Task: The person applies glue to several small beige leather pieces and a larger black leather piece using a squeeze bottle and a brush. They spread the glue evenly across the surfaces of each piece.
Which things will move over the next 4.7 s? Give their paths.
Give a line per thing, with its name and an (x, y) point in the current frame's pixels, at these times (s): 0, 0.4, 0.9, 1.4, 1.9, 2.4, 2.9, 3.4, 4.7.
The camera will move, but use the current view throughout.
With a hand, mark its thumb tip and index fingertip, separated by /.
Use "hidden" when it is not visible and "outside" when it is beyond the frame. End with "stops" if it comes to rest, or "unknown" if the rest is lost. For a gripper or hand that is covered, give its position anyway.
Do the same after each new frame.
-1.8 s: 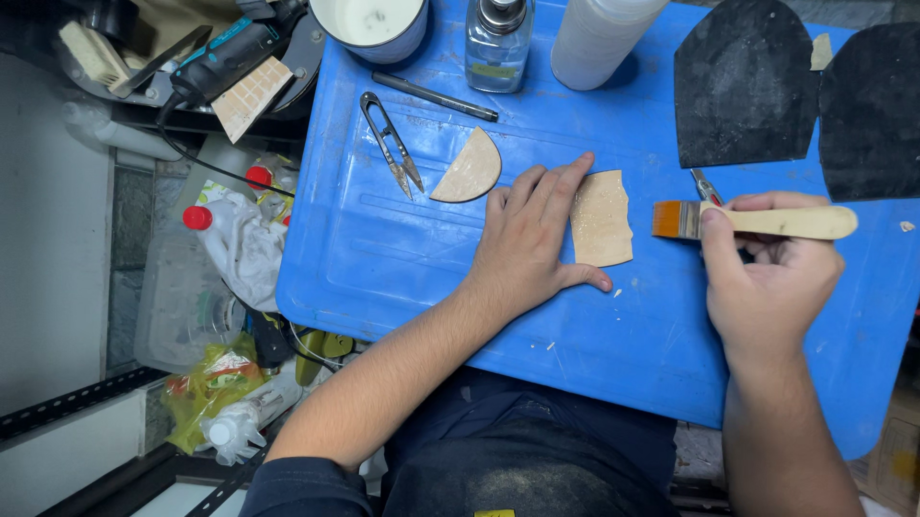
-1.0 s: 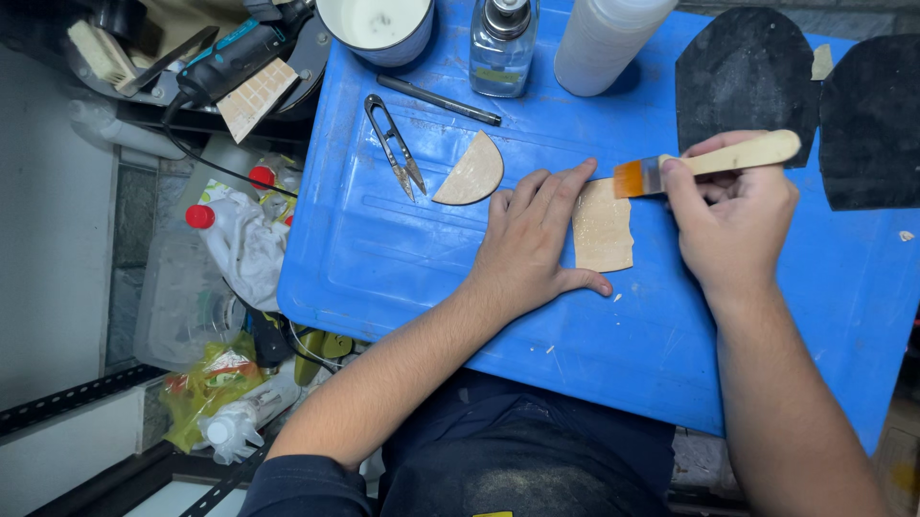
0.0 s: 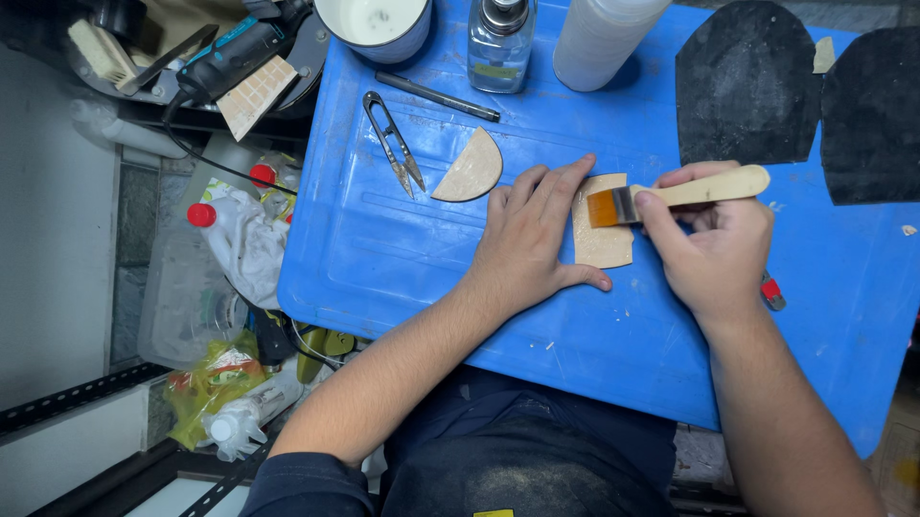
flat brush with wooden handle: (671, 195) (725, 189) (683, 227) (769, 207) (728, 190) (724, 173) (701, 182) (693, 190) (647, 213)
rectangular beige leather piece: (602, 230) (602, 230) (602, 230) (578, 233) (542, 266) (319, 209) (326, 202) stops
semicircular beige leather piece: (470, 168) (470, 168) (470, 168) (470, 168) (470, 168) (470, 168) (483, 158) (357, 120) (323, 91)
left hand: (612, 302)/(587, 159) (613, 299)/(586, 160) (612, 294)/(588, 161) (589, 301)/(575, 171) (574, 311)/(554, 204) (377, 248)/(271, 139) (488, 192)/(453, 119) (373, 140)/(310, 55) (493, 261)/(499, 259)
right hand: (651, 194)/(670, 181) (696, 175)/(719, 180) (667, 221)/(691, 212) (776, 189)/(786, 197) (766, 197)/(763, 191) (784, 193)/(739, 189) (770, 198)/(736, 197) (756, 193)/(726, 201) (670, 220)/(689, 221)

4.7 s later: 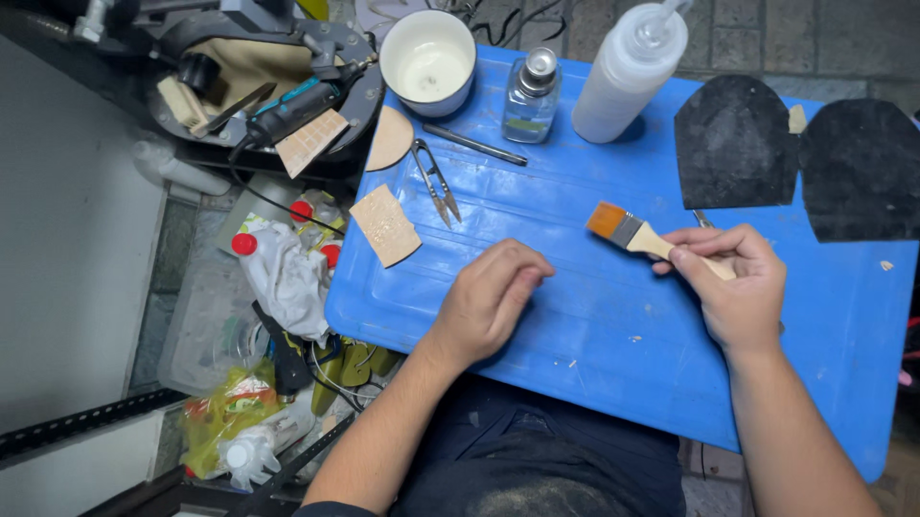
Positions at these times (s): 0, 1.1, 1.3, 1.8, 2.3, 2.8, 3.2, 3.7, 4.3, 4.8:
flat brush with wooden handle: (657, 246) (631, 262) stops
small beige scrap: (796, 119) (796, 119) (796, 119) (796, 119) (796, 119) (796, 119) (796, 119) (796, 119) (786, 113) (697, 163)
left hand: (535, 273)/(540, 272) (626, 309)/(622, 292) (627, 304)/(624, 287) (626, 309)/(622, 291) (628, 308)/(623, 290) (616, 291)/(610, 275) (566, 200)/(537, 234) (576, 210)/(581, 202) (577, 213)/(583, 209) (555, 196)/(572, 181)
right hand: (677, 250)/(694, 252) (627, 313)/(641, 294) (625, 311)/(638, 295) (634, 306)/(644, 297) (638, 305)/(642, 299) (664, 297)/(664, 307) (658, 265)/(677, 259) (790, 154)/(789, 143) (761, 132)/(778, 104) (735, 148)/(763, 137)

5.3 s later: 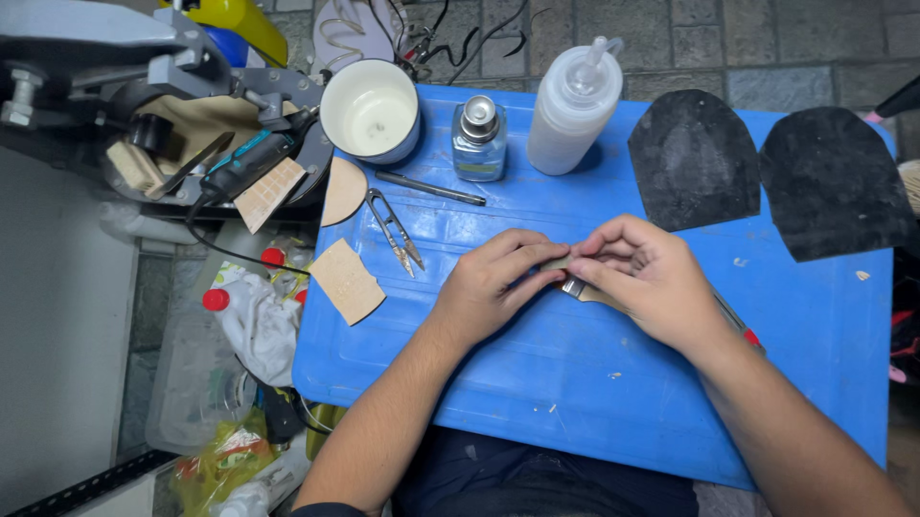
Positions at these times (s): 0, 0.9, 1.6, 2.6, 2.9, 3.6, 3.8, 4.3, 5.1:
small beige scrap: (556, 263) (445, 228) stops
black leather piece with grey scuff: (694, 161) (716, 164) (699, 162) (670, 170) (663, 165) (674, 225) (679, 261) (658, 259) (636, 268)
plain black leather piece: (832, 184) (815, 174) stops
left hand: (561, 278)/(562, 248) (699, 241)/(701, 120) (676, 245)/(717, 70) (587, 239)/(598, 233) (580, 231)/(585, 220) (622, 218)/(602, 181) (605, 254)/(620, 239) (535, 230)/(547, 226) (555, 231)/(552, 206)
right hand: (582, 263)/(588, 250) (730, 233)/(884, 166) (733, 217)/(879, 162) (690, 247)/(718, 214) (662, 235)/(721, 182) (744, 260)/(742, 217) (713, 278)/(715, 228) (703, 270)/(696, 235) (676, 280)/(666, 250)

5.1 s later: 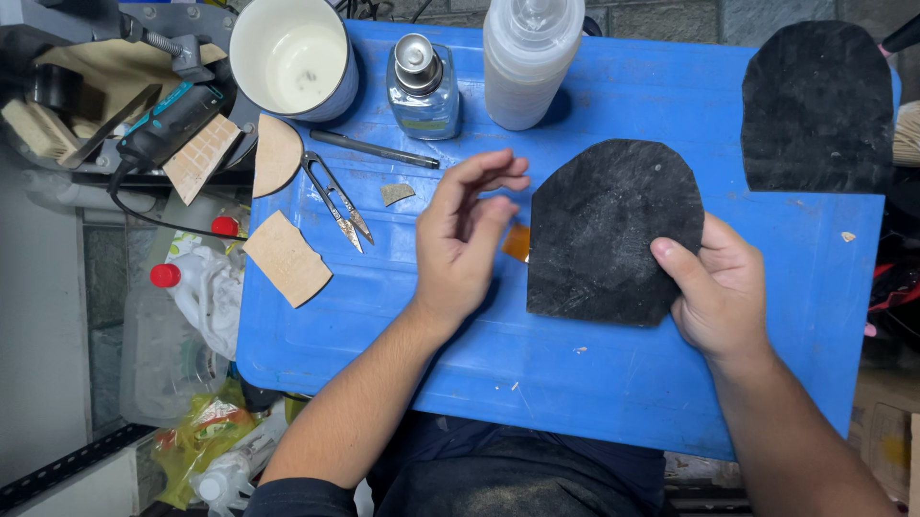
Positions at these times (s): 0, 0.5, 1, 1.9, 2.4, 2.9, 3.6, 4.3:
flat brush with wooden handle: (519, 244) (519, 244) (519, 244) (676, 215) (747, 248) stops
black leather piece with grey scuff: (614, 234) (603, 250) (591, 251) (484, 264) (503, 271) (518, 264) (453, 323) (453, 323)
white squeeze glue bottle: (528, 57) (528, 57) (528, 57) (528, 57) (528, 57) (528, 57) (684, 218) (658, 207)
grey and red utility knife: (675, 250) (675, 250) (675, 250) (675, 250) (677, 256) (664, 196) (745, 279) (745, 279)
left hand: (514, 200)/(511, 168) (589, 308)/(592, 202) (587, 300)/(587, 215) (512, 304)/(467, 228) (574, 307)/(555, 217) (580, 256)/(521, 180) (662, 300)/(574, 187) (484, 262)/(471, 246)
right hand: (659, 246)/(649, 211) (634, 270)/(631, 225) (601, 277)/(634, 217) (687, 234)/(699, 217) (685, 295)/(689, 264) (663, 231)/(671, 213) (760, 255)/(661, 167) (642, 241)/(654, 171)

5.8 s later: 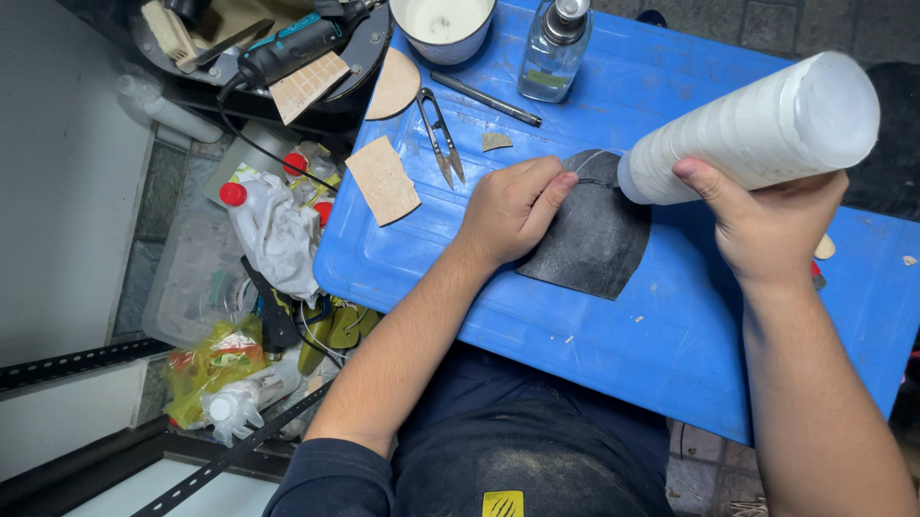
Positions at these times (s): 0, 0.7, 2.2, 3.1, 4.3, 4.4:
flat brush with wooden handle: (824, 247) (824, 247) (824, 247) (777, 173) (731, 150) (687, 147)
white squeeze glue bottle: (747, 136) (691, 191) (756, 162) (518, 108) (467, 95) (467, 95)
left hand: (574, 176)/(556, 191) (532, 185)/(515, 207) (587, 188)/(586, 176) (547, 144)/(423, 52) (486, 159)/(409, 118) (526, 226)/(500, 203)
right hand: (676, 164)/(734, 120) (643, 221)/(683, 187) (759, 170)/(767, 141) (768, 202)/(769, 202) (755, 135)/(766, 136) (703, 130)/(715, 127)

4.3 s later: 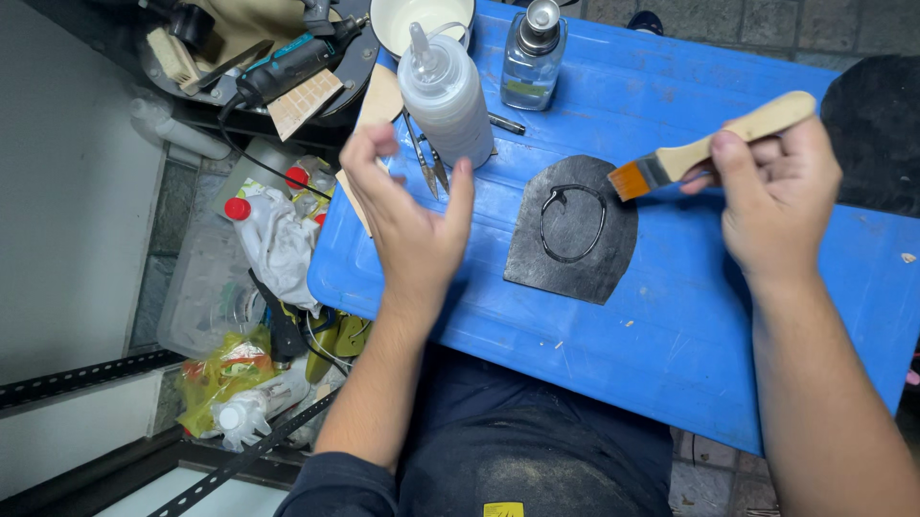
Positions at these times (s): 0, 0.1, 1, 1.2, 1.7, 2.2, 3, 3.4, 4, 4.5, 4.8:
flat brush with wooden handle: (704, 151) (661, 150) (659, 156) (690, 154) (700, 188) (721, 218) (697, 252) (728, 269) (704, 259) (737, 287) (736, 288)
black leather piece with grey scuff: (574, 230) (574, 230) (578, 228) (578, 225) (582, 243) (595, 245) (615, 243) (622, 243) (620, 248) (626, 231) (626, 229)
left hand: (463, 168)/(383, 132) (506, 232)/(478, 210) (544, 281)/(549, 184) (545, 281)/(551, 173) (575, 303)/(521, 209) (612, 316)/(532, 196) (600, 332)/(584, 182) (601, 334)/(581, 178) (603, 337)/(577, 182) (625, 319)/(572, 180) (626, 313)/(568, 182)
right hand: (728, 135)/(739, 136) (677, 132)/(690, 129) (686, 137)/(709, 141) (703, 149)/(731, 149) (707, 172)/(734, 180) (735, 208)/(777, 211) (708, 265)/(732, 257) (740, 269)/(758, 264) (725, 268)/(742, 259) (726, 276)/(745, 274) (735, 275)/(749, 275)

